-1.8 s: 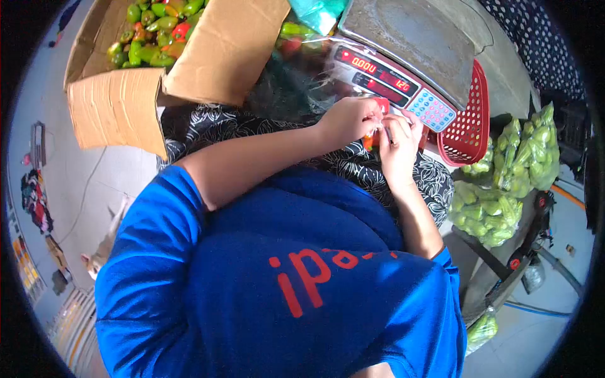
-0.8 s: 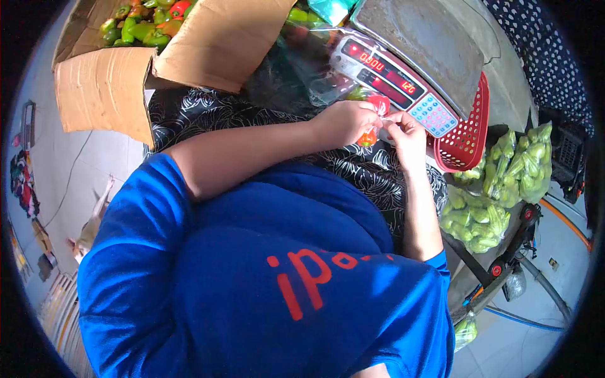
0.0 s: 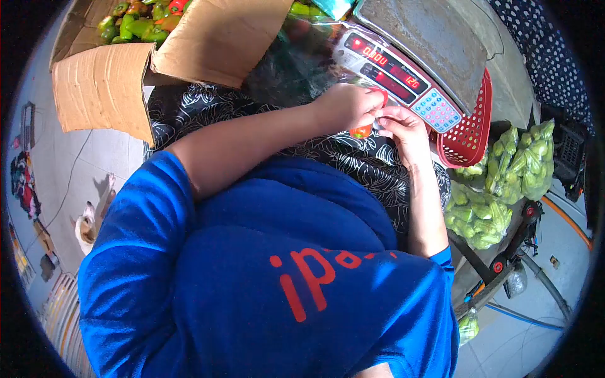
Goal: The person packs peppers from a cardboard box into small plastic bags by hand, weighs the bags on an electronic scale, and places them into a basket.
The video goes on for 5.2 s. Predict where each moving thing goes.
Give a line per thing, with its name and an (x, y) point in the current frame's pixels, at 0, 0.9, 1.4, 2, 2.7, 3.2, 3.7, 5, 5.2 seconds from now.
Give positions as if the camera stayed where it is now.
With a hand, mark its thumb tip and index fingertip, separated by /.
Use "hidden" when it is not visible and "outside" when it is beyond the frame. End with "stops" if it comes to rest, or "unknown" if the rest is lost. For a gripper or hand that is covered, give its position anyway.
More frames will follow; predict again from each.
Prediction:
left hand: (376, 114)/(376, 105) (374, 107)/(372, 101) (374, 107)/(373, 102) (372, 108)/(375, 99) (376, 104)/(373, 104) (377, 106)/(375, 104) (369, 118)/(372, 104) (366, 109)/(362, 103) (365, 109)/(361, 104)
right hand: (383, 120)/(380, 112) (382, 109)/(386, 106) (379, 111)/(382, 106) (377, 109)/(379, 108) (372, 106)/(373, 102) (372, 112)/(370, 114) (375, 111)/(369, 116) (373, 113)/(369, 123) (372, 117)/(368, 126)

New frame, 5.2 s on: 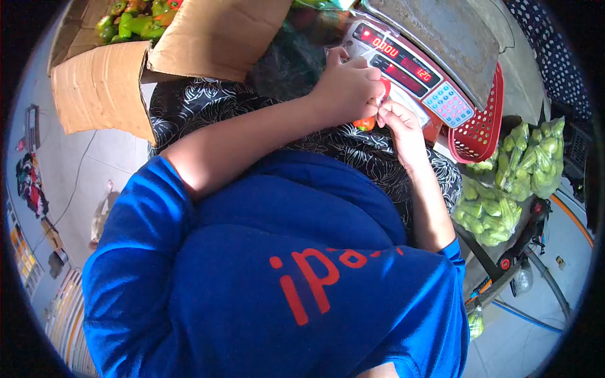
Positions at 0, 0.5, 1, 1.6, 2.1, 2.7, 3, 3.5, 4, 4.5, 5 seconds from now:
small knotted bag of peppers: (371, 104) (374, 107) (370, 104) (364, 105) (366, 107) (369, 99) (368, 101) (370, 99) (366, 93) (370, 97) (428, 113)
scrap of clear plastic: hidden hidden hidden hidden hidden hidden hidden hidden hidden (358, 76) outside
left hand: (375, 102)/(371, 98) (381, 110)/(385, 102) (377, 111)/(376, 103) (372, 93)/(367, 89) (374, 104)/(377, 103) (381, 57)/(374, 63) (370, 96)/(358, 91) (375, 110)/(365, 109) (396, 233)/(391, 223) (331, 93)/(331, 90) outside
right hand: (383, 111)/(379, 121) (391, 106)/(389, 115) (401, 113)/(398, 127) (373, 108)/(378, 90) (373, 106)/(380, 107) (381, 101)/(383, 98) (375, 104)/(377, 100) (375, 108)/(376, 100) (382, 100)/(381, 95) (393, 113)/(399, 100) (475, 122)/(469, 121)

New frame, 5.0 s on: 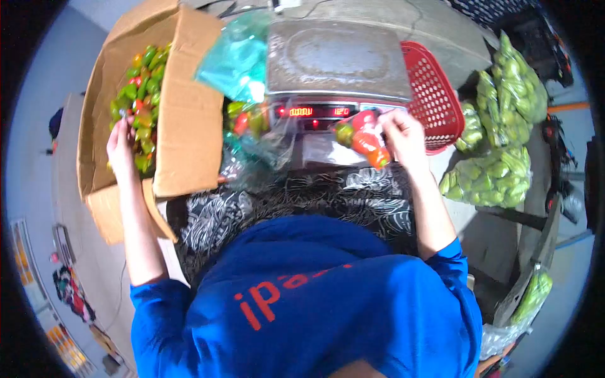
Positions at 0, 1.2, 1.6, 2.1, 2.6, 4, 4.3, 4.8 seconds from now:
small knotted bag of peppers: (363, 138) (410, 123) stops
clear plastic bag: hidden hidden hidden hidden hidden (274, 173) (285, 173) (283, 164)
scrap of clear plastic: (127, 115) (150, 119) (345, 212) (254, 158) hidden hidden hidden hidden
left hand: (123, 121)/(131, 117) (143, 119)/(154, 122) (345, 225)/(334, 221) (255, 162)/(255, 165) (267, 119)/(259, 94) (229, 144)/(239, 152) (240, 139)/(248, 148) (241, 147)/(245, 154)
right hand: (383, 121)/(380, 123) (460, 126)/(456, 126) (351, 228)/(348, 223) (427, 128)/(423, 127) (387, 132)/(383, 136) (318, 167)/(319, 161) (332, 145)/(334, 155) (332, 143)/(331, 151)

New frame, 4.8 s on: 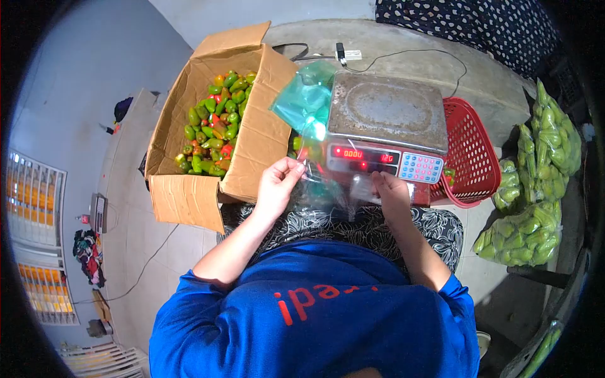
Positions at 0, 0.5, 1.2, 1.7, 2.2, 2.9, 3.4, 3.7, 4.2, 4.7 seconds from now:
clear plastic bag: (331, 187) (330, 188) (333, 185) (338, 196) (344, 194) (342, 199) (338, 197) (343, 199) stops
left hand: (302, 166)/(304, 172) (304, 167)/(305, 176) (302, 168)/(303, 174) (310, 170)/(301, 159) (342, 199)/(342, 200) (351, 216)/(348, 187) (323, 178)/(327, 170) (336, 206)/(336, 190) (341, 205)/(341, 191) (327, 191)/(335, 184)
right hand: (372, 178)/(371, 185) (369, 180)/(368, 187) (372, 178)/(368, 185) (366, 192)/(369, 194) (348, 211)/(361, 210) (352, 202)/(349, 197) (347, 205)/(348, 196) (363, 190)/(356, 186) (358, 190)/(353, 187) (362, 188)/(364, 190)

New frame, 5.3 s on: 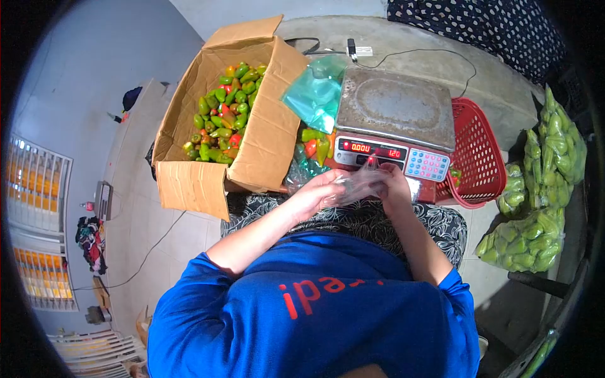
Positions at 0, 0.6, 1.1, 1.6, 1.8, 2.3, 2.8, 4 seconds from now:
clear plastic bag: (359, 185) (342, 179) (333, 182) (328, 187) (326, 188) (333, 178) (345, 180) (340, 183)
handful of red and green peppers: hidden hidden hidden hidden (232, 145) (220, 100) (342, 185) (345, 182)
left hand: (340, 190)/(346, 180) (313, 180)/(327, 168) (241, 88)/(245, 84) (237, 137)/(231, 132) (238, 145)/(230, 139) (206, 101)/(229, 89) (341, 200)/(350, 179) (233, 138)/(230, 130)
right hand: (380, 172)/(380, 165) (371, 184)/(364, 179) (360, 194)/(349, 185) (357, 191)/(345, 179) (354, 192)/(344, 180) (363, 187)/(349, 168) (354, 197)/(355, 163) (358, 190)/(354, 161)

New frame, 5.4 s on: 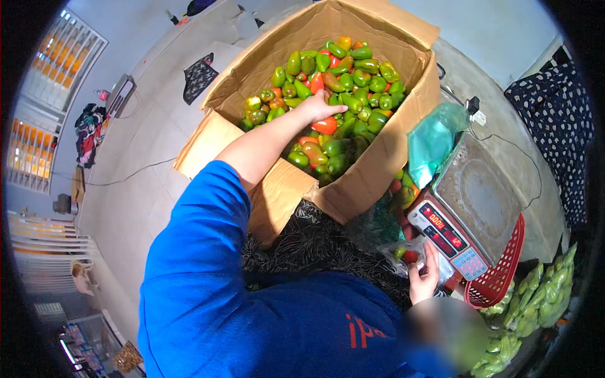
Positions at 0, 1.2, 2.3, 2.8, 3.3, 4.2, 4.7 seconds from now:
clear plastic bag: (405, 255) (419, 254) (496, 205) stops
handful of red and green peppers: (406, 254) hidden (485, 198) (491, 197) stops
red pepper with a green pepper: (324, 124) (420, 260) (501, 211) stops
orange-green pepper: hidden hidden (462, 206) (437, 207) (411, 296) (473, 209) (475, 213)
left hand: (344, 109)/(326, 95) (428, 257)/(430, 257) (452, 225)/(464, 200) (430, 219)/(437, 197) (402, 311)/(419, 305) (357, 133)/(359, 126) (364, 136)/(367, 134)
right hand: (416, 266)/(426, 242) (424, 280)/(445, 253) (527, 240)/(538, 222) (512, 254)/(525, 251) (414, 304)/(412, 289) (470, 220)/(481, 214) (519, 278)/(522, 277)

